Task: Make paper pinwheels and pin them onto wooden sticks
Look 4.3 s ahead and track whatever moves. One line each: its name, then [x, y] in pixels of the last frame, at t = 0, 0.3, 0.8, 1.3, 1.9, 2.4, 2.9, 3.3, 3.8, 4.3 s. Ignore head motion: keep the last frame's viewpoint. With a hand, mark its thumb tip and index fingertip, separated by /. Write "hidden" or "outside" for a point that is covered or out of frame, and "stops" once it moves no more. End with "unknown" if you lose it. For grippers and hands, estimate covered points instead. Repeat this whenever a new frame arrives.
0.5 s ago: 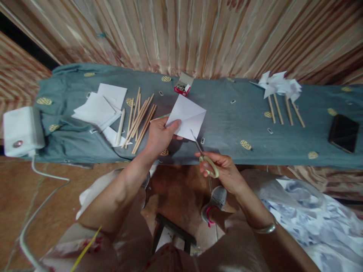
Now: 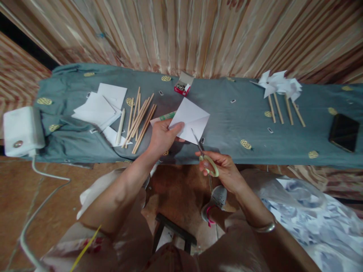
white paper square: [190, 121] [190, 121] [191, 122] [191, 122] [191, 122] [185, 117] [202, 143] [203, 147] [202, 128] [198, 130]
scissors with pale green handles: [203, 154] [203, 154] [203, 153] [203, 154] [202, 153] [222, 151] [237, 129] [221, 135] [225, 127] [221, 131]
left hand: [184, 124]/[185, 125] [183, 124]/[184, 125] [185, 125]/[186, 126] [185, 125]/[186, 127] [185, 126]/[185, 127] [182, 121]/[180, 123] [195, 144]/[188, 149] [197, 143]/[191, 145] [210, 142]/[203, 138] [199, 133]/[194, 136]
right hand: [201, 162]/[196, 155] [200, 162]/[196, 156] [201, 161]/[196, 155] [201, 161]/[197, 155] [201, 161]/[196, 156] [223, 155]/[215, 152] [223, 141]/[229, 129] [212, 146]/[216, 134] [210, 135]/[218, 128] [208, 138]/[212, 131]

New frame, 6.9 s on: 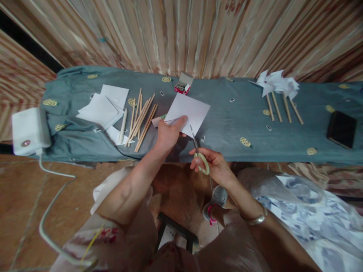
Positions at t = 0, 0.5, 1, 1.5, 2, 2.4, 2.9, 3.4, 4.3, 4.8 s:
white paper square: [188, 115] [188, 114] [191, 118] [192, 119] [193, 120] [193, 119] [192, 119] [192, 119] [206, 143] [210, 137]
scissors with pale green handles: [197, 151] [198, 151] [199, 151] [200, 150] [200, 149] [200, 149] [200, 149] [199, 149] [234, 128] [240, 122]
left hand: [186, 118]/[185, 119] [189, 124]/[187, 122] [192, 127]/[189, 123] [192, 127]/[190, 124] [193, 128]/[191, 125] [193, 128]/[191, 125] [193, 128]/[191, 124] [192, 127]/[190, 125] [203, 146]/[199, 146] [205, 141]/[202, 141]
right hand: [193, 159]/[190, 156] [194, 159]/[192, 155] [195, 158]/[193, 155] [195, 157]/[193, 154] [195, 156]/[194, 154] [195, 156]/[194, 154] [194, 155]/[194, 154] [194, 156]/[193, 154] [219, 136]/[224, 129] [221, 130]/[229, 124]

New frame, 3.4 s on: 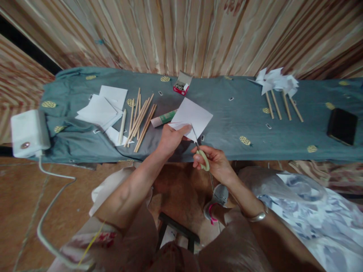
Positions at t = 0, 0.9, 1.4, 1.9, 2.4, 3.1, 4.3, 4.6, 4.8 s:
white paper square: [191, 119] [205, 143] [209, 137] [213, 131] [227, 121] [186, 113] stops
scissors with pale green handles: [199, 148] [233, 126] [239, 121] [246, 118] [258, 118] [220, 126] [203, 149] stops
left hand: [191, 127]/[189, 124] [202, 145]/[199, 145] [204, 141]/[201, 140] [200, 137]/[194, 143] [201, 132]/[200, 133] [181, 113]/[184, 113] [177, 116]/[182, 114] stops
right hand: [193, 156]/[193, 154] [218, 136]/[223, 128] [220, 129]/[228, 123] [227, 123]/[233, 120] [238, 120]/[246, 120] [220, 121]/[210, 129] [200, 155]/[196, 155] [198, 155]/[196, 157] [196, 156]/[196, 156]

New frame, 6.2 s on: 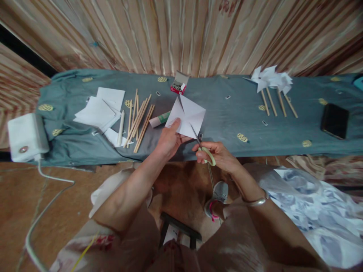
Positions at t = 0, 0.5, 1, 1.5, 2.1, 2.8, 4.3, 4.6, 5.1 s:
white paper square: [186, 116] [185, 116] [186, 117] [185, 117] [186, 117] [178, 116] [185, 122] [179, 118] [166, 109]
scissors with pale green handles: [201, 146] [201, 145] [201, 145] [201, 144] [201, 144] [209, 152] [211, 118] [202, 122] [192, 144]
left hand: [179, 119]/[186, 117] [179, 119]/[185, 116] [180, 120]/[185, 118] [180, 120]/[186, 117] [179, 121]/[186, 119] [171, 119]/[176, 117] [193, 129]/[191, 129] [177, 122]/[179, 122] [165, 113]/[167, 115]
right hand: [194, 154]/[194, 154] [193, 155]/[194, 154] [192, 155]/[195, 153] [192, 154]/[195, 153] [192, 154]/[194, 153] [205, 160]/[204, 161] [197, 122]/[202, 120] [188, 124]/[194, 122] [183, 152]/[184, 152]

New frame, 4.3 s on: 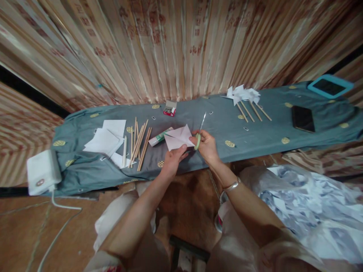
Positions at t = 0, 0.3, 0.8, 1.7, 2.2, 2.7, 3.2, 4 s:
white paper square: [179, 138] [174, 136] [162, 130] [168, 133] [168, 133] [168, 133] [167, 133] [170, 135]
scissors with pale green handles: [200, 132] [193, 137] [187, 156] stops
left hand: [186, 143]/[185, 144] [173, 139]/[175, 139] [162, 134]/[164, 135] [164, 138]/[169, 138] [165, 138]/[170, 137] [165, 138]/[169, 138] [164, 138]/[167, 138] [167, 138]/[170, 139]
right hand: [188, 137]/[193, 135] [181, 140]/[187, 137] [180, 163]/[182, 164] [179, 165]/[183, 167] [179, 164]/[182, 166] [179, 165]/[183, 167] stops

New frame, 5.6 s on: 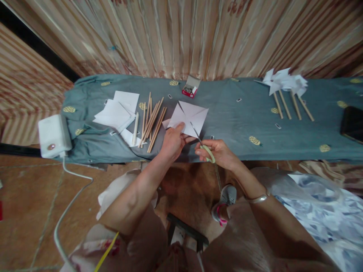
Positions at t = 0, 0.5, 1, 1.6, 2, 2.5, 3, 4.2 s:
white paper square: [188, 119] [189, 119] [189, 118] [187, 114] [209, 126] stops
scissors with pale green handles: [202, 144] [203, 144] [203, 144] [220, 150] [239, 131] [241, 128] [244, 127] [244, 127]
left hand: [186, 123]/[188, 124] [184, 124]/[188, 125] [186, 122]/[188, 123] [183, 120]/[187, 118] [204, 129]/[208, 129] [226, 143]/[233, 148] [207, 140]/[212, 134] [205, 143]/[209, 134]
right hand: [193, 154]/[197, 152] [193, 154]/[197, 152] [194, 153]/[197, 151] [212, 161]/[215, 154] [240, 139]/[245, 132] [240, 132]/[244, 129] [220, 131]/[211, 124] [230, 133]/[227, 122]

